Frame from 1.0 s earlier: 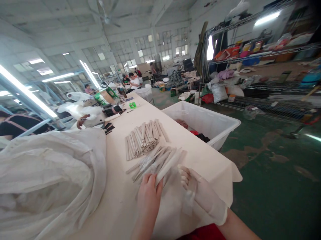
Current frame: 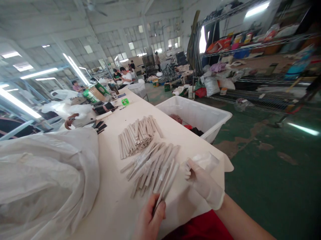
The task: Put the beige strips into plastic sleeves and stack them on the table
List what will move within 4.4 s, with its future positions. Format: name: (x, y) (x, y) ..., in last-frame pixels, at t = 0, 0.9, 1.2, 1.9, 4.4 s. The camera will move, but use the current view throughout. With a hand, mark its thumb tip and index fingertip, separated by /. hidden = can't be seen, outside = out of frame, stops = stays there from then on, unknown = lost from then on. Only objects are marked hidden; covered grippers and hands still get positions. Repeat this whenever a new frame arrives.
handful of beige strips: (167, 183) (162, 180) (162, 186) (157, 161) (132, 192)
small bunch of clear plastic sleeves: (200, 170) (178, 198) (176, 195) hidden hidden
left hand: (163, 200)/(166, 206) (166, 197)/(164, 207) (164, 197)/(160, 208) (151, 173)/(153, 178) (130, 220)/(139, 212)
right hand: (186, 160)/(189, 169) (171, 184)/(165, 180) (176, 173)/(167, 175) unknown

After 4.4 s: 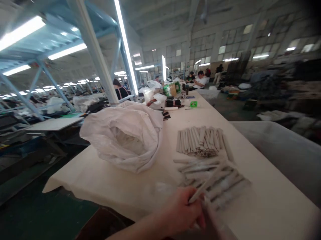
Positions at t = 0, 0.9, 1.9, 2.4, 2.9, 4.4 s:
bundle of sleeved beige strips: (213, 180) (213, 180) (213, 180) (213, 180) (213, 180) (241, 156)
handful of beige strips: (207, 183) (219, 207) (227, 207) (237, 206) (248, 204) hidden
left hand: (202, 204)/(207, 206) (216, 221)/(213, 233) (220, 223)/(218, 238) unknown

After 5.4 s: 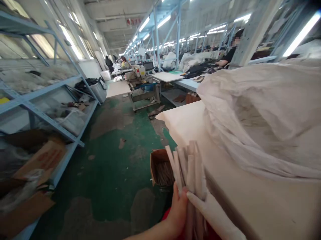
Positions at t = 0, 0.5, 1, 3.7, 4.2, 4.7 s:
bundle of sleeved beige strips: (192, 187) (166, 173) (166, 164) hidden hidden hidden
left hand: (186, 188)/(183, 180) (161, 164)/(167, 171) (161, 167)/(160, 170) (291, 119)/(285, 111) outside unknown
right hand: (188, 193)/(188, 180) (164, 162)/(165, 167) (178, 173)/(178, 172) unknown

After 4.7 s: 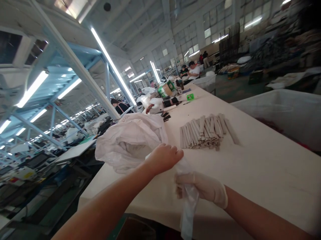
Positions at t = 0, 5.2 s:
bunch of translucent plastic sleeves: (188, 190) (213, 194)
left hand: (175, 156)/(177, 154) (194, 165)/(192, 168)
right hand: (177, 181)/(174, 182) (210, 186)/(206, 188)

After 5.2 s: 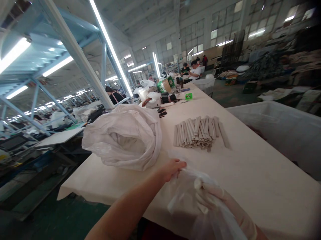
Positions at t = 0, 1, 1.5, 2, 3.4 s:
bunch of translucent plastic sleeves: (201, 193) (211, 200) (214, 204) (218, 213) hidden
left hand: (186, 163)/(183, 166) (200, 175)/(200, 175) (193, 182)/(194, 181) (209, 207)/(211, 206) (181, 131)/(178, 130)
right hand: (200, 185)/(196, 187) (204, 174)/(195, 170) (205, 182)/(201, 187) (208, 188)/(204, 196) unknown

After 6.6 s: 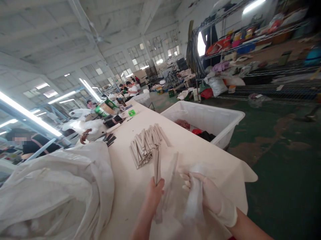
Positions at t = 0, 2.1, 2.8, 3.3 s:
bunch of translucent plastic sleeves: (195, 193) (197, 178) (191, 183) (187, 187)
handful of beige strips: (157, 172) hidden (172, 200) (163, 185)
right hand: (187, 173)/(185, 173) (185, 165)/(187, 173) unknown

